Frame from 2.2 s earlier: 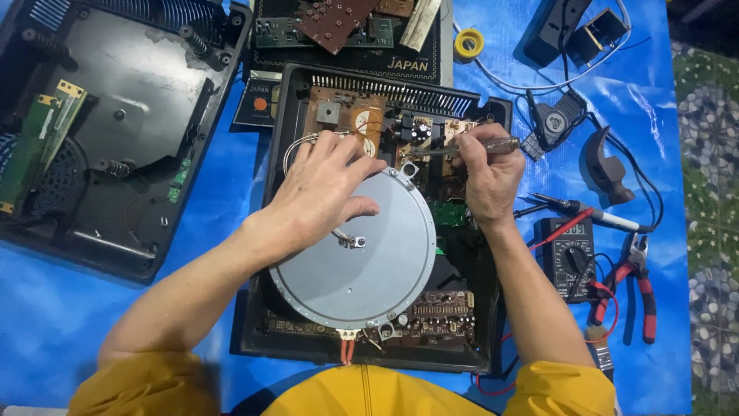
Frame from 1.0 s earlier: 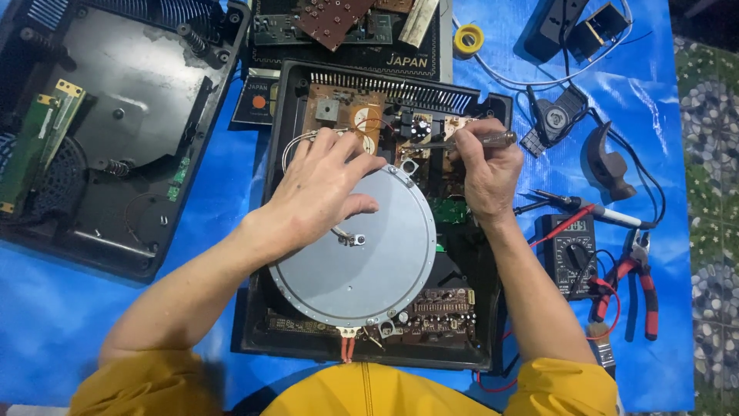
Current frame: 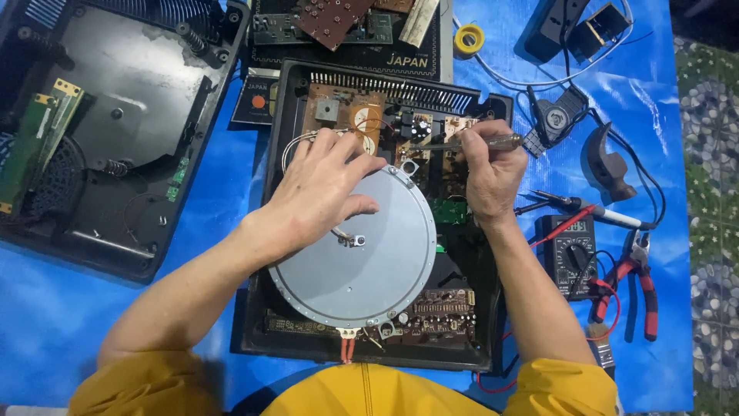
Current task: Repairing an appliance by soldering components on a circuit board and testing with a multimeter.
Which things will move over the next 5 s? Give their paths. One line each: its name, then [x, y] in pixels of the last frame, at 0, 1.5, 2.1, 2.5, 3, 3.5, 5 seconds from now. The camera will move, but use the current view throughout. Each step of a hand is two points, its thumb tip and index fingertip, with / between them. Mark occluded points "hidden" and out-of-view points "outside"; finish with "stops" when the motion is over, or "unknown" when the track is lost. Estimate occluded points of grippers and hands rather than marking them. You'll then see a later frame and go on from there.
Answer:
screwdriver with clear handle: [469, 146] [475, 146] [479, 146] [479, 146] [485, 147] [486, 146] [485, 141]
right hand: [467, 130]/[460, 138] [473, 129]/[464, 137] [478, 128]/[464, 135] [480, 130]/[464, 138] [487, 128]/[473, 139] [486, 127]/[471, 138] [490, 123]/[479, 135]

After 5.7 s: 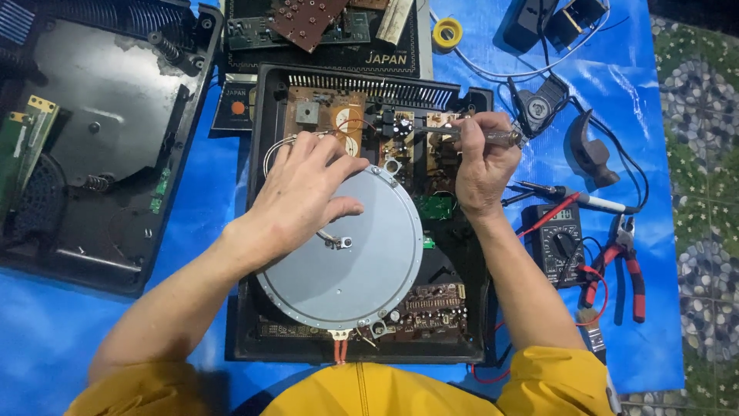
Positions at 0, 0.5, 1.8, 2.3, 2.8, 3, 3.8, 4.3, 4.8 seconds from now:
right hand: [468, 118]/[458, 128] [463, 121]/[456, 127] [459, 124]/[453, 130] [456, 125]/[449, 130] [453, 125]/[447, 131] [461, 124]/[455, 129] [456, 124]/[451, 129] stops

